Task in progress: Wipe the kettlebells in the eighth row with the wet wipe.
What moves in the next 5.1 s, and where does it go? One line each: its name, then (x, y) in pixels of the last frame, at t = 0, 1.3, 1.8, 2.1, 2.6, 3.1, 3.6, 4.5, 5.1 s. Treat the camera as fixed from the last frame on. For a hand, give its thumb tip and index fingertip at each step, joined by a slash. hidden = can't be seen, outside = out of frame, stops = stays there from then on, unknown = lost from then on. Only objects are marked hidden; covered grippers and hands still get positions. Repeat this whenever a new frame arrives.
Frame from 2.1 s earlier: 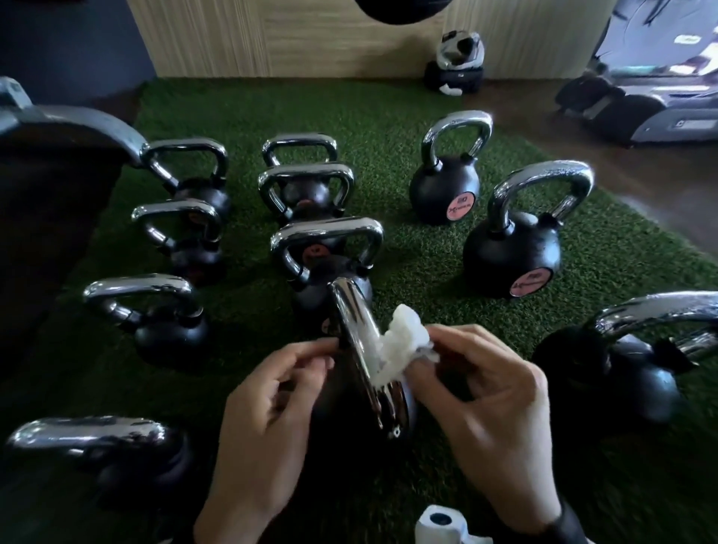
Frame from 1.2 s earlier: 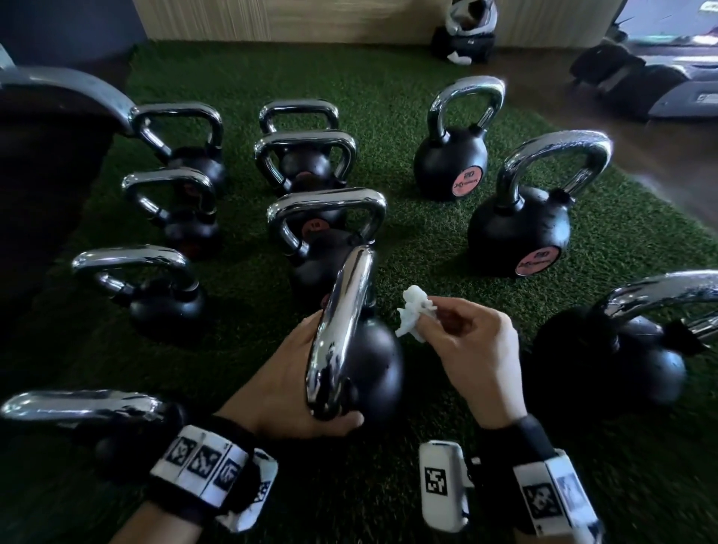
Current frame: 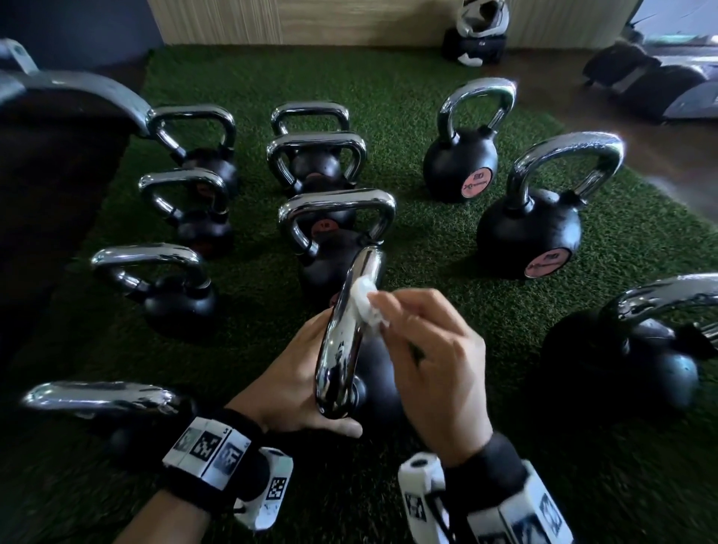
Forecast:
white wet wipe: (366, 301) (363, 389) (364, 356) (374, 314) (388, 272) (339, 287) (397, 300) (426, 327) (455, 355)
black kettlebell with chrome handle: (355, 353) (354, 352) (355, 353) (356, 351) (357, 349) (354, 347) (354, 345) (367, 346) (371, 354)
left hand: (365, 432)/(358, 304) (369, 447)/(378, 326) (373, 433)/(386, 327) (371, 431)/(378, 313) (381, 429)/(365, 299) (369, 421)/(364, 296) (337, 427)/(332, 277) (312, 366)/(396, 266) (360, 338)/(428, 254)
right hand: (390, 313)/(381, 296) (364, 381)/(343, 376) (354, 354)/(346, 347) (355, 325)/(358, 314) (370, 286)/(382, 292) (372, 284)/(380, 293) (395, 305)/(406, 300) (394, 318)/(415, 305) (422, 359)/(433, 325)

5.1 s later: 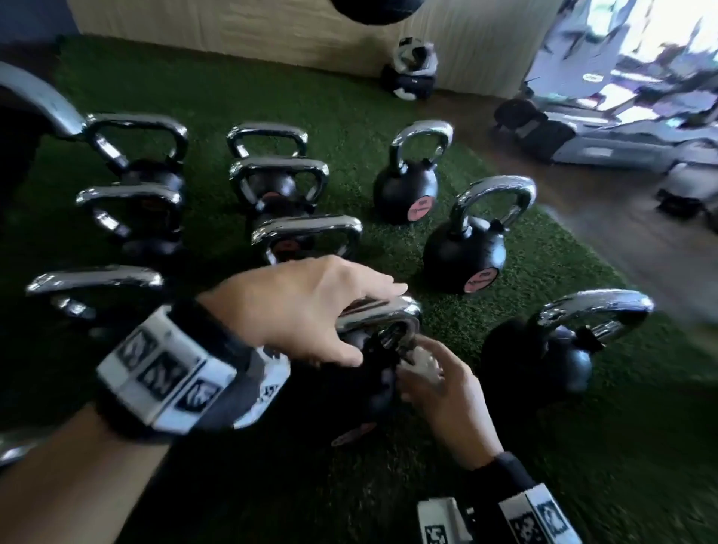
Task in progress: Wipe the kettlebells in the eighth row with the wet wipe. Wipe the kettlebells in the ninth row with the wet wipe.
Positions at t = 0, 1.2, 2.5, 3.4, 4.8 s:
white wet wipe: (423, 365) (656, 283) (638, 314) (630, 385) (593, 295)
black kettlebell with chrome handle: (353, 370) (317, 368) stops
black kettlebell with chrome handle: (555, 350) (574, 339) (555, 348) (607, 345) (544, 346)
left hand: (355, 356)/(409, 280) (575, 350)/(540, 337) (552, 342)/(523, 319) (616, 374)/(618, 374) (597, 301)/(591, 288)
right hand: (394, 370)/(403, 339) (656, 287)/(663, 271) (643, 307)/(631, 303) (639, 399)/(653, 384) (572, 339)/(574, 333)

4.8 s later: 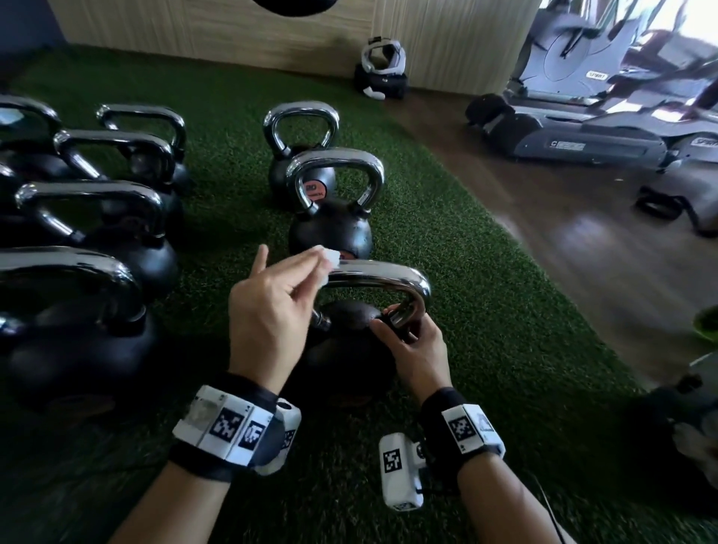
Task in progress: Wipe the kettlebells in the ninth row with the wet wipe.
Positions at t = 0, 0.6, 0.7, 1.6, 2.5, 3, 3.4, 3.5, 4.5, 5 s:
white wet wipe: (325, 260) (282, 300) (286, 316) (339, 284) (347, 265) (360, 284) (366, 338) (363, 349) (337, 309) (365, 313)
left hand: (326, 267)/(327, 253) (275, 302)/(274, 290) (281, 310)/(281, 299) (338, 279)/(338, 275) (342, 263)/(348, 261) (364, 283)/(360, 282) (362, 345)/(360, 328) (358, 355)/(359, 337) (323, 325)/(323, 306) (357, 316)/(362, 303)
right hand: (373, 323)/(387, 318) (374, 322)/(388, 315) (374, 323)/(387, 316) (378, 352)/(377, 322) (360, 346)/(371, 313) (361, 343)/(372, 314) (362, 344)/(371, 314) (363, 343)/(373, 315) (383, 332)/(389, 301) (361, 340)/(373, 310)

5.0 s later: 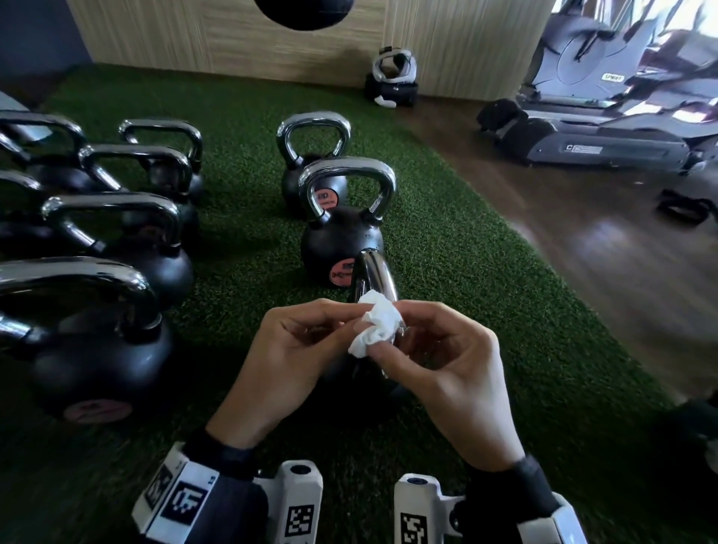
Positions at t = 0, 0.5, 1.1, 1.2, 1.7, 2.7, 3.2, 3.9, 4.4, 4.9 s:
white wet wipe: (377, 322) (439, 325) (412, 310) (396, 299) (402, 277) (377, 316) (355, 364) (326, 343) (377, 313) (392, 284)
left hand: (369, 325)/(373, 312) (404, 415)/(346, 309) (374, 386)/(370, 302) (371, 394)/(368, 301) (356, 407)/(371, 305) (362, 408)/(375, 309) (381, 398)/(375, 302) (363, 408)/(373, 319) (370, 405)/(379, 306) (372, 415)/(365, 308)
right hand: (373, 349)/(385, 319) (436, 340)/(445, 324) (409, 318)/(419, 312) (393, 307)/(403, 303) (393, 288)/(400, 269) (379, 333)/(375, 311) (352, 378)/(359, 364) (362, 350)/(348, 345) (362, 327)/(362, 317) (369, 299)/(392, 290)

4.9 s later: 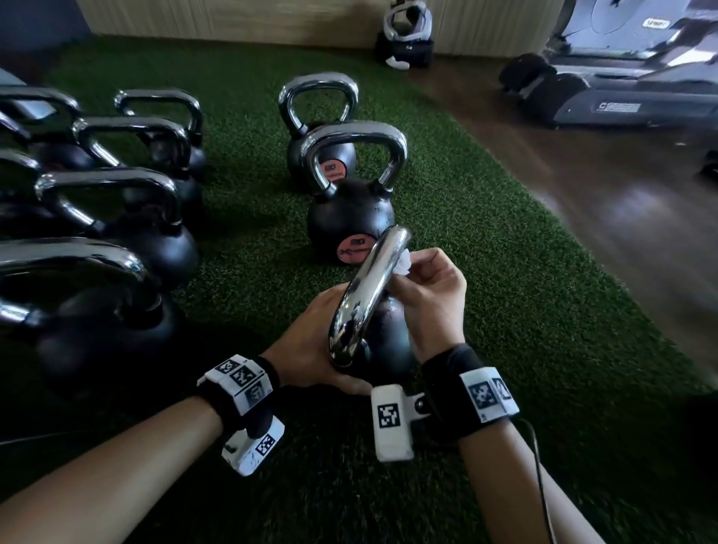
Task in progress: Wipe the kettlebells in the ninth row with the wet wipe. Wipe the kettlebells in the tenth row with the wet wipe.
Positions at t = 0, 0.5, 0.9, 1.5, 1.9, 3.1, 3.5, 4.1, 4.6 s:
white wet wipe: (402, 262) (404, 265) (395, 283) (409, 276) (434, 299) (423, 128) (392, 123) (367, 123) (408, 142)
black kettlebell with chrome handle: (370, 314) (371, 316) (372, 314) (372, 307) (365, 307) (356, 332) stops
left hand: (380, 404)/(373, 288) (381, 375)/(372, 276) (377, 393)/(377, 275) (366, 319)/(370, 237) (335, 282)/(390, 229) (304, 205)/(303, 195) (323, 215)/(300, 190) (351, 207)/(340, 200) (349, 206)/(341, 201)
right hand: (376, 278)/(402, 269) (392, 265)/(400, 269) (381, 271)/(393, 284) (376, 293)/(397, 286) (395, 294)/(415, 283) (425, 141)/(406, 124) (396, 134)/(376, 114) (386, 135)/(364, 118) (415, 148)/(405, 131)

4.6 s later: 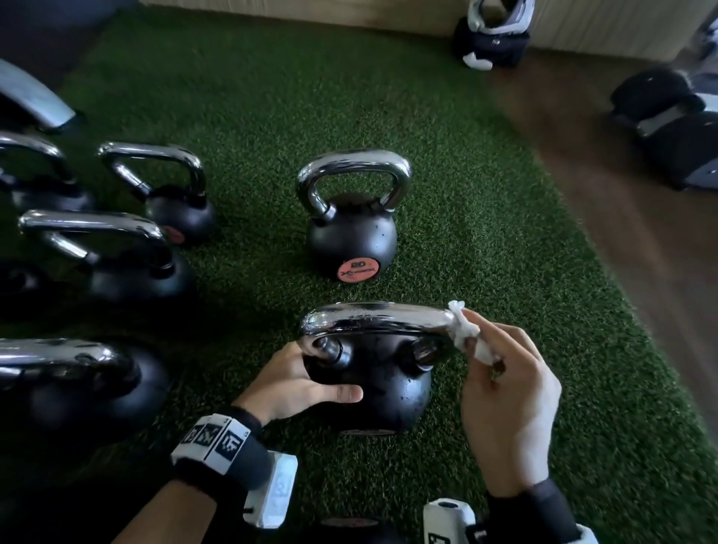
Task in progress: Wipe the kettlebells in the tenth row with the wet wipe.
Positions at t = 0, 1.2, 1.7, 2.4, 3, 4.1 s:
white wet wipe: (469, 331) (393, 389) (342, 306) (329, 316) (288, 336) (351, 290)
black kettlebell with chrome handle: (372, 370) (373, 386) (373, 386) (376, 376) (374, 373) (370, 367)
left hand: (362, 392)/(356, 355) (380, 372)/(399, 396) (336, 311)/(353, 306) (306, 323)/(315, 301) (288, 347)/(304, 336) (363, 297)/(337, 319)
right hand: (479, 341)/(468, 311) (398, 408)/(406, 396) (436, 375)/(460, 335) (405, 375)/(415, 353) (405, 373)/(416, 354) (423, 427)/(395, 408)

